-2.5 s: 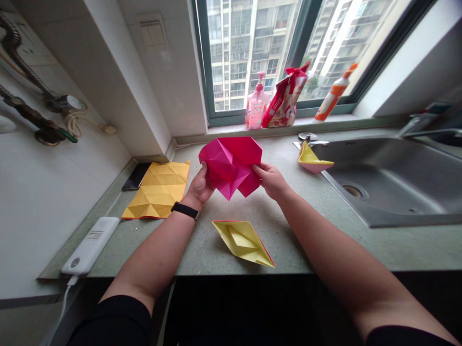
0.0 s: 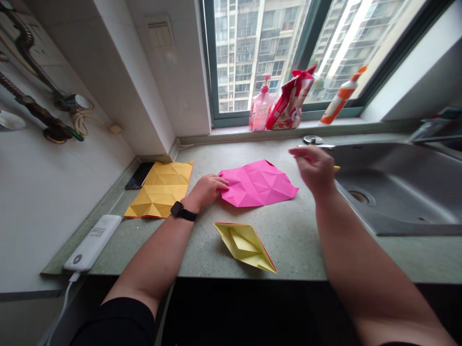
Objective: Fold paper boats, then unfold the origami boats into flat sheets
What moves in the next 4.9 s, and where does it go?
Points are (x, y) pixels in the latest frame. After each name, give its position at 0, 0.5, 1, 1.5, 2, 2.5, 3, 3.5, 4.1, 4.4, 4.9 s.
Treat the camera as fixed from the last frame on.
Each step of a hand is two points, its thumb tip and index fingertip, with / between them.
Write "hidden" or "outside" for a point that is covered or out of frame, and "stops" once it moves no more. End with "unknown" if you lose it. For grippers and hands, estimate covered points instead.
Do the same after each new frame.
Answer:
pink origami paper: (257, 184) (253, 184) (248, 185) (244, 186) (242, 186) (245, 186) (244, 187) (249, 185) (251, 185) (251, 184) (191, 164)
left hand: (225, 193)/(231, 191) (236, 200)/(240, 186) (230, 214)/(227, 183) (231, 214)/(225, 181) (231, 213)/(224, 180) (231, 214)/(223, 180) (231, 213)/(224, 180) (224, 192)/(213, 175) (221, 178)/(215, 176) (217, 167)/(215, 167) (150, 165)/(143, 164)
right hand: (292, 156)/(286, 154) (244, 193)/(240, 181) (241, 193)/(239, 181) (252, 172)/(260, 163) (256, 170)/(267, 158) (250, 182)/(255, 171) (242, 182)/(243, 169) (262, 168)/(270, 161) (262, 168)/(267, 162) (262, 168)/(268, 161) (268, 164)/(273, 157)

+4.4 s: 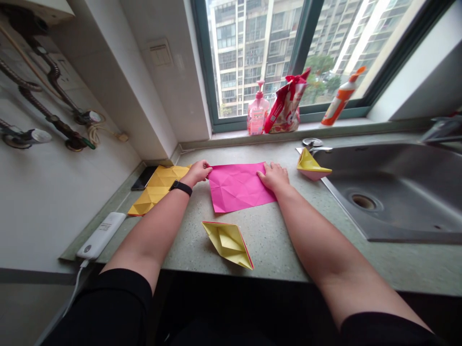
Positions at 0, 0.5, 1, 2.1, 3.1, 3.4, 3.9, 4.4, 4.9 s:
pink origami paper: (240, 186) (186, 167) (161, 189) (167, 189) (158, 189) stops
pale yellow origami paper: (228, 243) (228, 243) (228, 243) (228, 243) (228, 243) (230, 237) (215, 233) (213, 206) (224, 184)
pink origami paper: hidden hidden hidden hidden hidden hidden (229, 232) (240, 223) (240, 223)
left hand: (213, 171)/(210, 170) (150, 169)/(144, 169) (131, 203)/(127, 200) (159, 224)/(169, 192) (215, 223)/(210, 212) (214, 218)/(212, 222) (212, 210)/(218, 213) (213, 184)/(214, 186) (215, 173)/(214, 175)
right hand: (257, 171)/(264, 164) (263, 168)/(269, 160) (262, 173)/(267, 164) (261, 173)/(265, 165) (261, 174)/(264, 165) (260, 174)/(263, 165) (247, 177)/(246, 167) (219, 198)/(215, 201) (237, 164)/(226, 174)

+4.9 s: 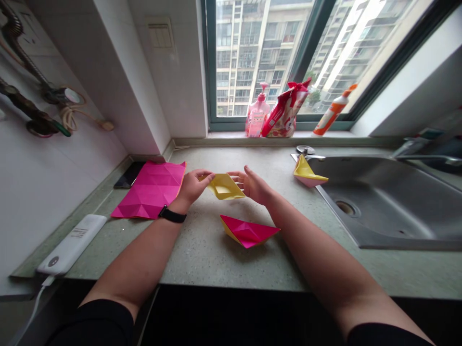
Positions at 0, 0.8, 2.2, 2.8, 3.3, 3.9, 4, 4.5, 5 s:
pale yellow origami paper: (226, 187) (229, 192) (227, 181) (223, 184) (231, 169) (234, 167) (235, 165) (236, 167) (242, 183)
left hand: (215, 174)/(213, 176) (218, 179)/(222, 180) (215, 175)/(213, 182) (209, 168)/(219, 174) (218, 179)/(221, 177) (209, 170)/(212, 173) (210, 170)/(209, 171) (205, 173)/(206, 169) (210, 193)/(223, 194)
right hand: (240, 166)/(226, 176) (232, 185)/(232, 187) (245, 164)/(239, 168) (226, 184)/(226, 185) (238, 170)/(238, 171) (254, 161)/(257, 162) (257, 160)/(259, 161) (258, 162)/(260, 160) (293, 156)/(292, 155)

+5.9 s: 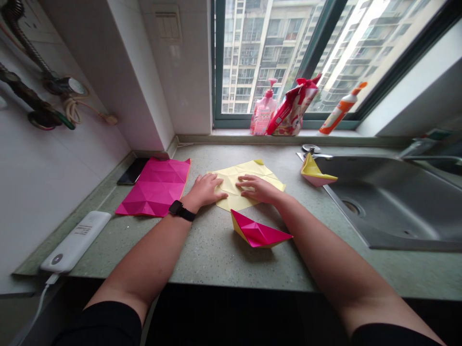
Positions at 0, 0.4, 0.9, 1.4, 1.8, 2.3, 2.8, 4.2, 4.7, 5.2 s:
pale yellow origami paper: (244, 183) (244, 183) (243, 184) (244, 187) (244, 188) (239, 187) (236, 192) (151, 174) (158, 186) (160, 183)
left hand: (227, 196)/(224, 184) (226, 195)/(221, 181) (227, 212)/(223, 182) unknown
right hand: (240, 194)/(234, 187) (241, 195)/(234, 188) (241, 195)/(235, 188) (226, 193)/(223, 180) (263, 170)/(269, 162) (255, 171)/(260, 164) (251, 176)/(257, 167) (259, 167)/(267, 158) stops

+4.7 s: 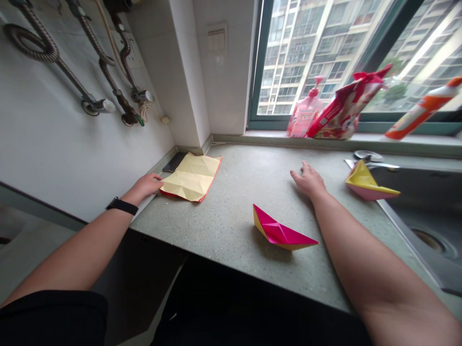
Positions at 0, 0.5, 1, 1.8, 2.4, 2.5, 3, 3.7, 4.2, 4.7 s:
pink origami paper: (282, 232) (282, 232) (282, 232) (257, 208) (264, 195) (265, 192) (278, 181) (263, 187) (262, 185) (258, 180)
orange-yellow paper boat: (259, 226) (259, 226) (259, 226) (250, 225) (257, 207) (258, 207) (266, 240) stops
left hand: (164, 186)/(161, 182) (192, 187)/(194, 179) (209, 183)/(210, 180) (249, 189)/(256, 187) (252, 171)/(255, 177) (253, 174)/(256, 178) (266, 189)/(262, 183) (254, 178)/(258, 175) (249, 180)/(259, 173) (248, 175)/(255, 173)
right hand: (291, 171)/(303, 163) (291, 171)/(302, 163) (291, 171)/(301, 163) (270, 173)/(269, 175) (255, 182)/(263, 193) (258, 178)/(264, 190) (278, 166)/(277, 174) (271, 177)/(266, 178) (267, 173)/(265, 173) (269, 169)/(270, 173)

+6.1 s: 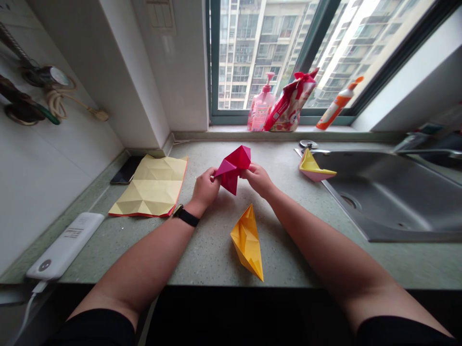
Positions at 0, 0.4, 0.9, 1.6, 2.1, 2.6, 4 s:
pink origami paper: (233, 168) (234, 169) (228, 175) (230, 158) (238, 158) (239, 157) (245, 179)
left hand: (221, 174)/(223, 176) (226, 173)/(224, 174) (215, 163)/(217, 167) (225, 173)/(224, 169) (218, 166)/(210, 164) (208, 165)/(209, 163) (232, 209)/(226, 182)
right hand: (237, 168)/(237, 176) (240, 169)/(238, 170) (237, 173)/(235, 174) (246, 160)/(244, 161) (265, 152)/(263, 155) (270, 152)/(268, 153) (230, 183)/(231, 170)

